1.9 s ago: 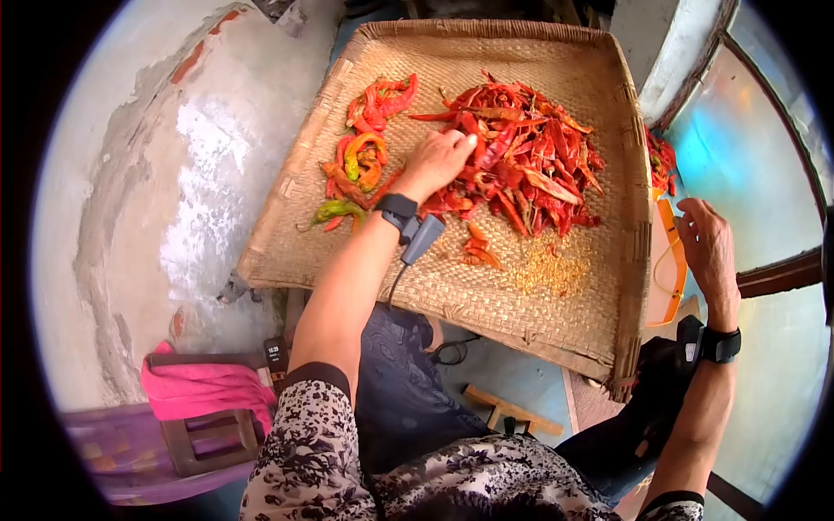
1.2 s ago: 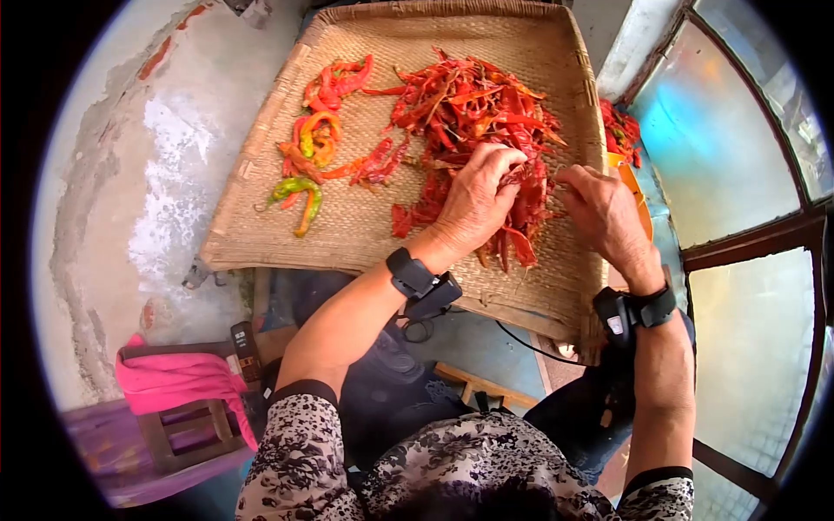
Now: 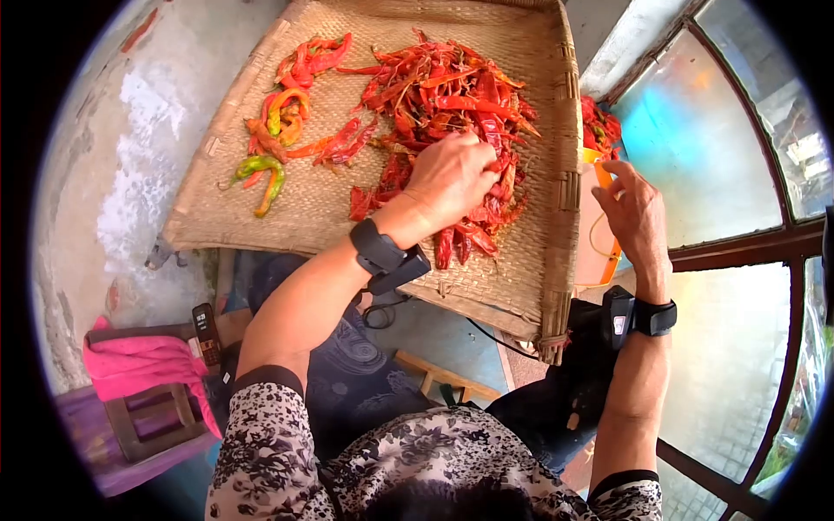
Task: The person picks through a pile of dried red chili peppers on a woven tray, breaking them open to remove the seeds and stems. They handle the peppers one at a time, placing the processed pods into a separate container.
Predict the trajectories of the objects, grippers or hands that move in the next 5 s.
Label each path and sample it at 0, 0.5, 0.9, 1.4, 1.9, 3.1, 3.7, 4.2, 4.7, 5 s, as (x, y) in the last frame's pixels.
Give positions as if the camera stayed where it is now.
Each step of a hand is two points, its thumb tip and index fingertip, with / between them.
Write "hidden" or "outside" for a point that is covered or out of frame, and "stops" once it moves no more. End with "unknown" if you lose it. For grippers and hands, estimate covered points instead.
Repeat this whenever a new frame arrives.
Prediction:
small dark red dried chili: hidden hidden hidden (507, 192) (602, 189) hidden hidden hidden hidden hidden
red dried chili: hidden hidden hidden hidden hidden hidden hidden hidden (508, 166) (607, 145)
left hand: (490, 172)/(478, 163) (511, 173)/(512, 155) (483, 204)/(481, 194) (485, 192)/(496, 179) (491, 177)/(496, 163) (475, 179)/(477, 168) (473, 162)/(477, 143) (483, 180)/(499, 176) (522, 172)/(524, 165) (504, 205)/(519, 191)
right hand: (599, 185)/(605, 171) (542, 176)/(545, 168) (601, 188)/(611, 182) (512, 203)/(516, 187) (618, 176)/(623, 168) (544, 191)/(542, 172) (588, 153)/(591, 151) (585, 182)/(587, 164) (517, 192)/(520, 173) (613, 163)/(615, 161)

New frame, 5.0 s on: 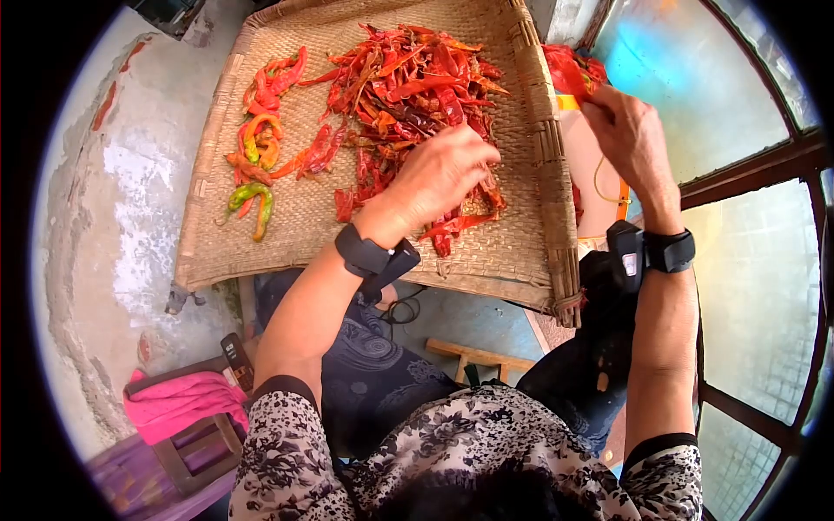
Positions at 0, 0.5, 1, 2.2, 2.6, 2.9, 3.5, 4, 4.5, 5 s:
wrinkled red dried chili: (493, 194) (489, 140) (586, 84) hidden hidden hidden hidden hidden hidden hidden
dark red dried chili: hidden hidden (482, 158) (573, 111) hidden hidden hidden hidden hidden hidden
small red dried chili: hidden hidden hidden hidden hidden (478, 150) (589, 118) hidden hidden hidden
left hand: (482, 170)/(495, 153) (477, 144)/(475, 132) (468, 180)/(463, 156) (479, 180)/(482, 163) (479, 176)/(476, 168) (475, 173)/(476, 166) (470, 226)/(451, 212) (452, 141)/(448, 126) (462, 163)/(476, 143) (452, 164)/(461, 155)
right hand: (587, 99)/(589, 96) (509, 148)/(509, 129) (587, 104)/(594, 104) (578, 79)/(583, 75) (527, 141)/(520, 130) (500, 160)/(491, 151) (594, 113)/(599, 111) (521, 138)/(516, 134) (563, 112)/(566, 101) (490, 155)/(498, 144)

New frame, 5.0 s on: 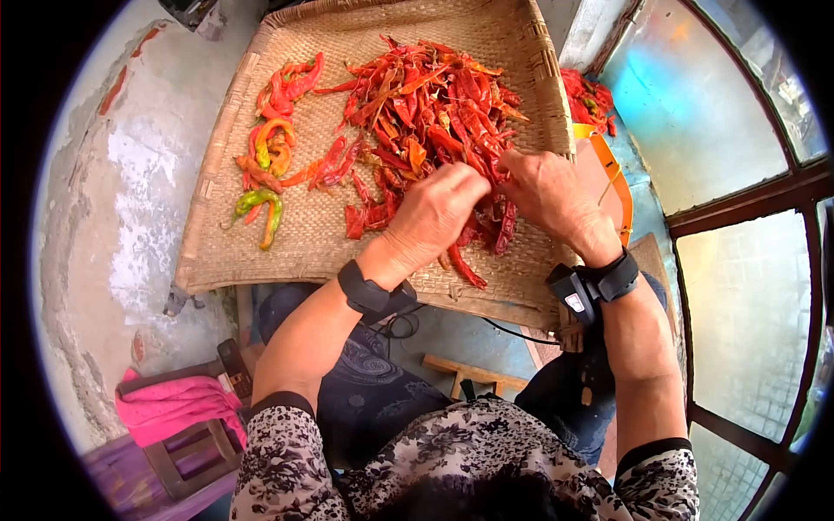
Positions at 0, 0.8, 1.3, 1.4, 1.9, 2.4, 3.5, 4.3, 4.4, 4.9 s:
long bright red dried chili: hidden (475, 164) (461, 130) (489, 114) hidden hidden hidden hidden hidden hidden
long crimson dried chili: (506, 227) (506, 227) (506, 227) (506, 227) (506, 227) (506, 227) (506, 227) (529, 169) (553, 154) hidden
left hand: (472, 191)/(483, 183) (451, 155)/(460, 142) (435, 128)/(440, 124) (440, 134)/(446, 129) (466, 158)/(482, 143) (479, 188)/(499, 183) (510, 199)/(497, 188) (511, 198)/(507, 187) (504, 183)/(509, 167) (490, 193)/(494, 178)
right hand: (507, 184)/(515, 173) (505, 163)/(510, 159) (491, 154)/(493, 152) (520, 148)/(524, 150) (606, 158)/(611, 150) (493, 152)/(498, 159) (590, 122)/(592, 124) (516, 176)/(513, 158) (537, 155)/(534, 138) (546, 154)/(543, 140)

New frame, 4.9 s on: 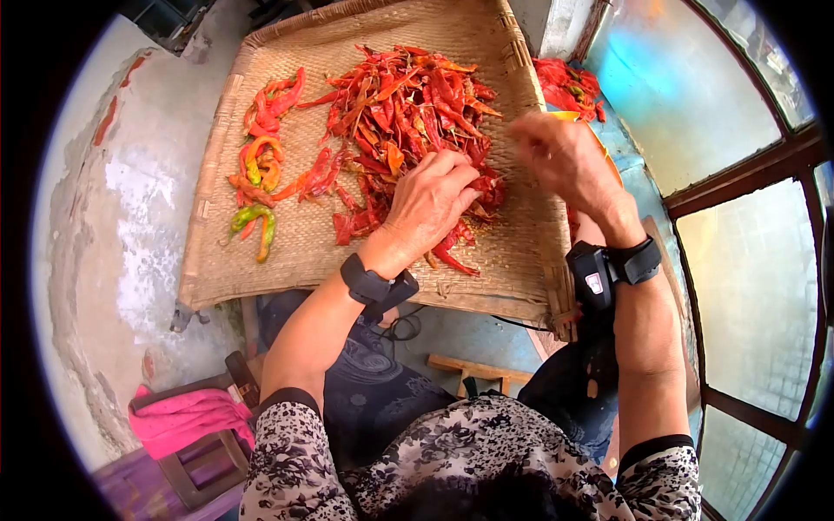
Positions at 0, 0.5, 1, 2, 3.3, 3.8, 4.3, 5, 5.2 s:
small red dried chili: hidden hidden hidden hidden (489, 163) (577, 137) hidden hidden hidden
left hand: (468, 188)/(470, 173) (471, 175)/(466, 144) (464, 196)/(464, 188) (463, 189)/(470, 183) (469, 189)/(485, 172) (440, 183)/(449, 156) (482, 175)/(487, 160) (453, 141)/(453, 130) (502, 165)/(502, 154)
right hand: (518, 144)/(515, 130) (494, 134)/(497, 129) (561, 120)/(570, 100) (595, 131)/(599, 113) (504, 155)/(509, 152) (583, 105)/(582, 98) (527, 169)/(522, 144) (587, 159)/(586, 140) (530, 180)/(528, 145)

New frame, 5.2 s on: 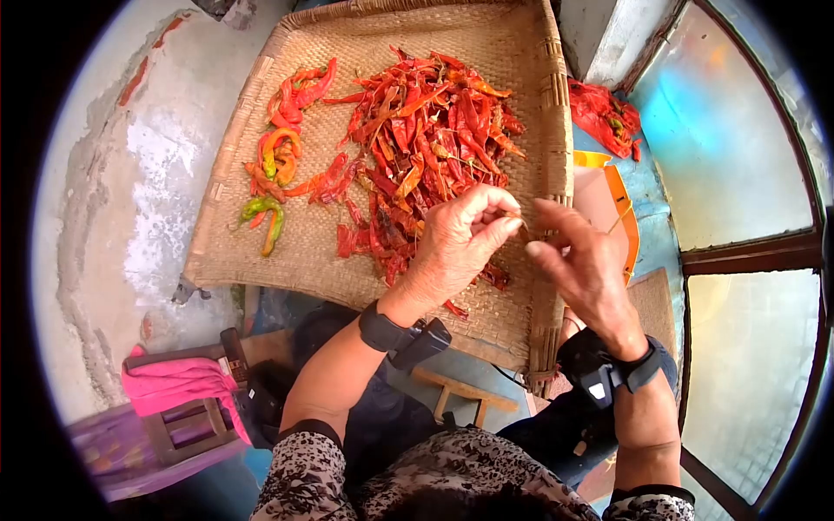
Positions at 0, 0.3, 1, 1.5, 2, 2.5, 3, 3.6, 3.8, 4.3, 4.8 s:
long red dried chili: hidden hidden hidden hidden hidden (449, 178) (552, 166) hidden hidden hidden hidden
small dark dried chili: hidden hidden hidden hidden hidden hidden hidden hidden (508, 207) (613, 180) hidden
left hand: (510, 219)/(513, 206) (516, 212)/(514, 194) (468, 194)/(467, 187) (479, 187)/(481, 176) (478, 188)/(479, 177) (466, 180)/(464, 175) (488, 198)/(490, 189) (492, 229)/(498, 220) (495, 217)/(500, 209) (418, 183)/(417, 151) (476, 209)/(487, 177)
right hand: (536, 241)/(542, 202) (561, 231)/(551, 210) (560, 216)/(565, 206) (524, 208)/(529, 192) (486, 214)/(491, 210) (610, 196)/(616, 185) (558, 188)/(559, 182) (581, 196)/(587, 184) (532, 206)/(541, 202) (607, 181)/(615, 172) (525, 210)/(526, 190)

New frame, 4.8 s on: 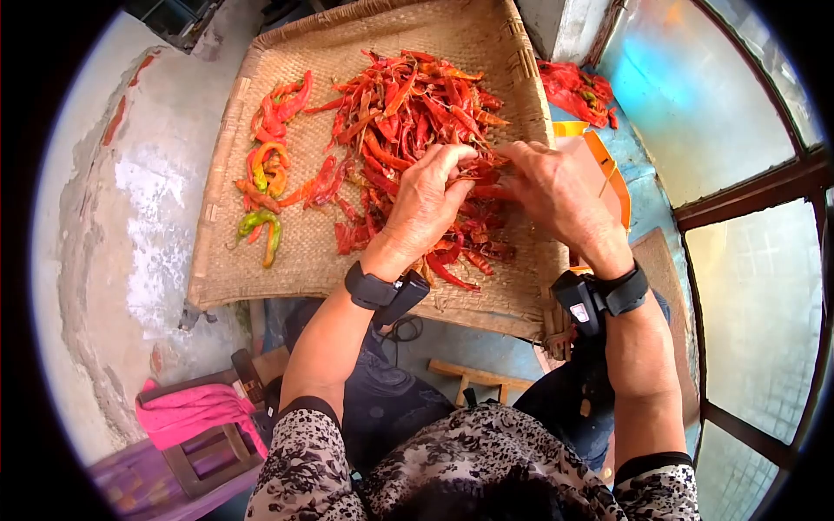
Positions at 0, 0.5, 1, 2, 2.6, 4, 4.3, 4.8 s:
orange-brown dried chili: hidden (456, 174) (567, 135) hidden hidden hidden hidden hidden
bright red dried chili: hidden hidden hidden hidden hidden (477, 167) (572, 121) hidden
left hand: (466, 183)/(472, 150) (454, 181)/(460, 146) (470, 196)/(471, 168) (459, 190)/(462, 174) (467, 186)/(469, 175) (443, 184)/(445, 163) (428, 157)/(428, 134) (457, 164)/(457, 158)
right hand: (513, 175)/(511, 157) (478, 172)/(481, 159) (589, 135)/(588, 129) (568, 131)/(576, 127) (491, 193)/(496, 181) (503, 173)/(504, 165) (579, 144)/(588, 141) (459, 189)/(469, 176)

